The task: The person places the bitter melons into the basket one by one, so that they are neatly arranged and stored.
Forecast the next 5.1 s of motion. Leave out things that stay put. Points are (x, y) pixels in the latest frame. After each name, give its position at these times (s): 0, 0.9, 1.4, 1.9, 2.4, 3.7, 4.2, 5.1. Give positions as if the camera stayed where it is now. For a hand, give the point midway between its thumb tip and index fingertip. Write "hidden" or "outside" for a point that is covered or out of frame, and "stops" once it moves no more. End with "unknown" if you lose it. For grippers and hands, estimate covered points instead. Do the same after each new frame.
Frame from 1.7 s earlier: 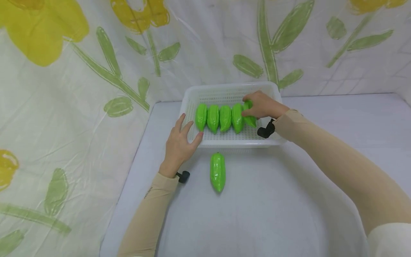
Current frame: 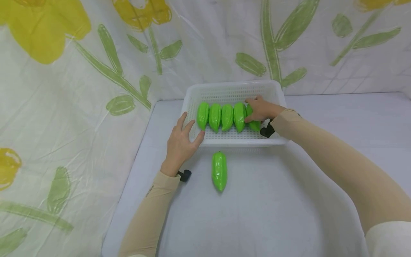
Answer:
left hand: (196, 127) (196, 127) (196, 127) (196, 127) (196, 127) (196, 127) (196, 125) (204, 136)
right hand: (243, 111) (243, 109) (245, 103) (241, 103) (248, 113) (265, 125) stops

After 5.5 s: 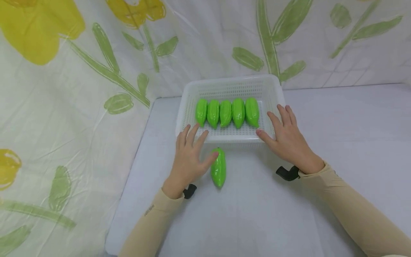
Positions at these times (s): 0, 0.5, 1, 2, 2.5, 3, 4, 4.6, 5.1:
green bitter melon: (218, 168) (218, 168) (218, 168) (220, 168) (220, 168) (220, 169) (237, 126) (246, 104) (258, 93)
left hand: (209, 142) (218, 159) (219, 161) (223, 159) (223, 159) (225, 160) (240, 116) (249, 92) (260, 81)

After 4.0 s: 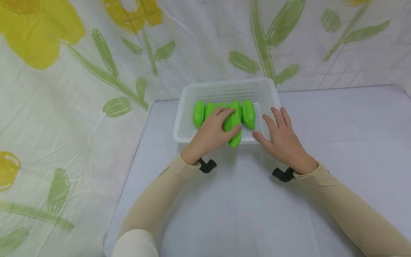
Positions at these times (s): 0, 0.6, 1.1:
green bitter melon: (233, 127) (242, 106) (254, 95)
left hand: (236, 117) (244, 94) (256, 84)

